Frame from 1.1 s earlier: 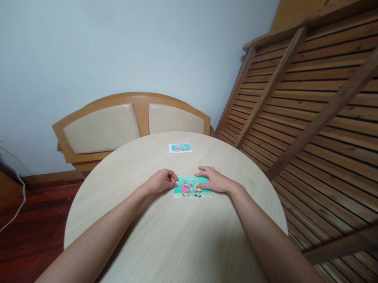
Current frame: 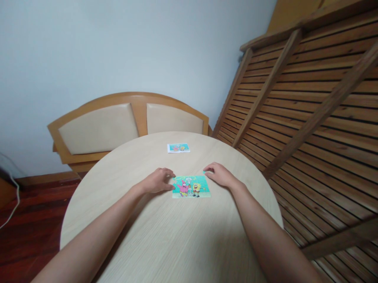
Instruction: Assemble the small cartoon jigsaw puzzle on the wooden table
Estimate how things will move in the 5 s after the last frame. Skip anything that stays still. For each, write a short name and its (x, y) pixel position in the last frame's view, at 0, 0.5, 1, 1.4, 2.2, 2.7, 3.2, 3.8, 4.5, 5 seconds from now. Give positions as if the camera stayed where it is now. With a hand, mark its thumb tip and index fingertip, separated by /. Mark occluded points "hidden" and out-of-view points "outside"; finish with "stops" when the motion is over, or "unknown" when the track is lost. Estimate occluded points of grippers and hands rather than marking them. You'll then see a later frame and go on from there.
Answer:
small turquoise puzzle piece: hidden hidden (183, 178) (182, 182) (175, 179) (175, 180) (176, 180) (175, 179) hidden hidden
left hand: (174, 188)/(176, 178) (174, 175)/(175, 176) (181, 176)/(183, 177) (181, 182)/(186, 180) (174, 182)/(173, 179) (174, 183)/(173, 181) (175, 183)/(173, 181) (174, 179)/(174, 178) (173, 180)/(174, 175) (175, 181)/(176, 174)
right hand: (206, 173)/(204, 172) (200, 173)/(199, 172) (183, 178)/(186, 176) (183, 182)/(187, 175) (183, 192)/(181, 179) (182, 198)/(178, 181) (181, 198)/(176, 182) (181, 199)/(175, 183) (180, 200)/(174, 184) (179, 199)/(175, 178)

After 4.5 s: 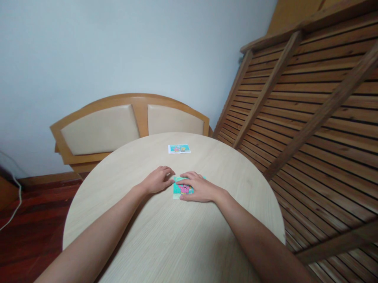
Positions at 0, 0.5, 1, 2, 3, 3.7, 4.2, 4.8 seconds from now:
cartoon jigsaw puzzle: (191, 189) (191, 187) (191, 184) (190, 181) (210, 159) (205, 147) stops
left hand: (174, 180)/(175, 176) (176, 182)/(177, 174) (179, 194)/(181, 174) (180, 190)/(181, 176) (182, 181)/(180, 172) (181, 178)/(181, 171) (183, 183)/(181, 170) (183, 187)/(182, 172)
right hand: (181, 200)/(175, 185) (180, 199)/(176, 178) (194, 193)/(191, 172) (193, 187)/(189, 180) (211, 165)/(207, 163) (200, 154)/(205, 148) (188, 182)/(192, 167) (188, 183)/(193, 168)

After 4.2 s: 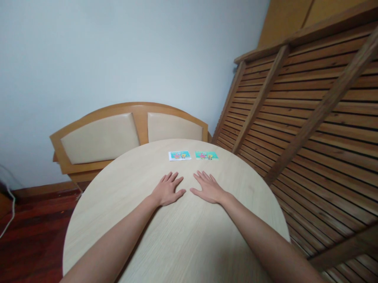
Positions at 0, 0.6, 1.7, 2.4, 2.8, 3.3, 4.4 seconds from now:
cartoon jigsaw puzzle: (206, 156) (206, 156) (199, 178) (187, 194) (188, 196) (188, 197) (189, 199)
left hand: (185, 191)/(183, 178) (186, 195)/(183, 180) (186, 198)/(182, 174) (182, 206)/(183, 178) (183, 211)/(186, 178) (183, 212)/(186, 179) (184, 212)/(188, 186)
right hand: (190, 190)/(194, 175) (191, 191)/(194, 175) (188, 196)/(191, 192) (187, 208)/(183, 179) (188, 211)/(184, 178) (189, 193)/(185, 177) (189, 187)/(186, 173)

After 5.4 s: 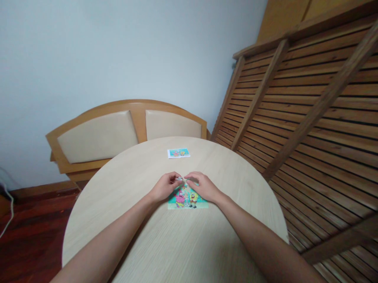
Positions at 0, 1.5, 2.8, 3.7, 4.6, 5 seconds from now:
cartoon jigsaw puzzle: (188, 197) (188, 196) (191, 204) (187, 209) (188, 205) (187, 204)
left hand: (184, 181)/(183, 182) (184, 201)/(185, 185) (183, 217)/(189, 187) (177, 197)/(185, 189) (176, 196)/(184, 188) (183, 207)/(185, 187)
right hand: (188, 181)/(184, 180) (190, 197)/(192, 184) (193, 188)/(202, 195) (190, 192)/(200, 198) (194, 201)/(193, 190) (190, 188)/(190, 182)

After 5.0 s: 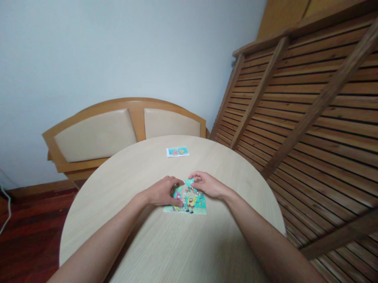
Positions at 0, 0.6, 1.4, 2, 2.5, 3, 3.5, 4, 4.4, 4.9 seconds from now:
left hand: (182, 205)/(184, 186) (187, 183)/(183, 187) (183, 180)/(182, 183) (183, 180)/(182, 180) (178, 183)/(179, 180) (173, 196)/(175, 189) (181, 187)/(183, 181) (187, 185)/(183, 186) (175, 180)/(176, 182) (166, 201)/(166, 193)
right hand: (189, 187)/(189, 181) (184, 185)/(186, 184) (189, 183)/(186, 183) (183, 182)/(183, 179) (190, 180)/(190, 179) (194, 192)/(193, 190) (190, 187)/(189, 184) (189, 193)/(189, 188) (196, 181)/(193, 183) (200, 214)/(195, 192)

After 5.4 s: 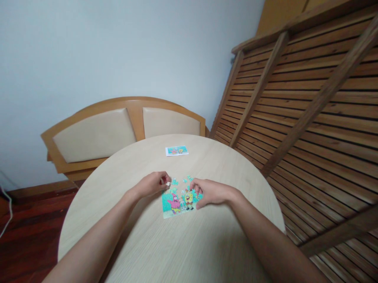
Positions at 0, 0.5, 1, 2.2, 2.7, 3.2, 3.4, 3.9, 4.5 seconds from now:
left hand: (168, 186)/(168, 184) (181, 191)/(181, 187) (184, 207)/(186, 195) (183, 218)/(184, 197) (184, 212)/(186, 195) (184, 182)/(182, 183) (186, 180)/(181, 182) (179, 178)/(178, 182) (186, 218)/(186, 200)
right hand: (199, 209)/(191, 191) (189, 194)/(199, 194) (192, 201)/(192, 192) (194, 211)/(189, 199) (188, 206)/(190, 202) (186, 184)/(189, 189) (186, 185)/(187, 182) (189, 181)/(189, 185) (193, 215)/(189, 201)

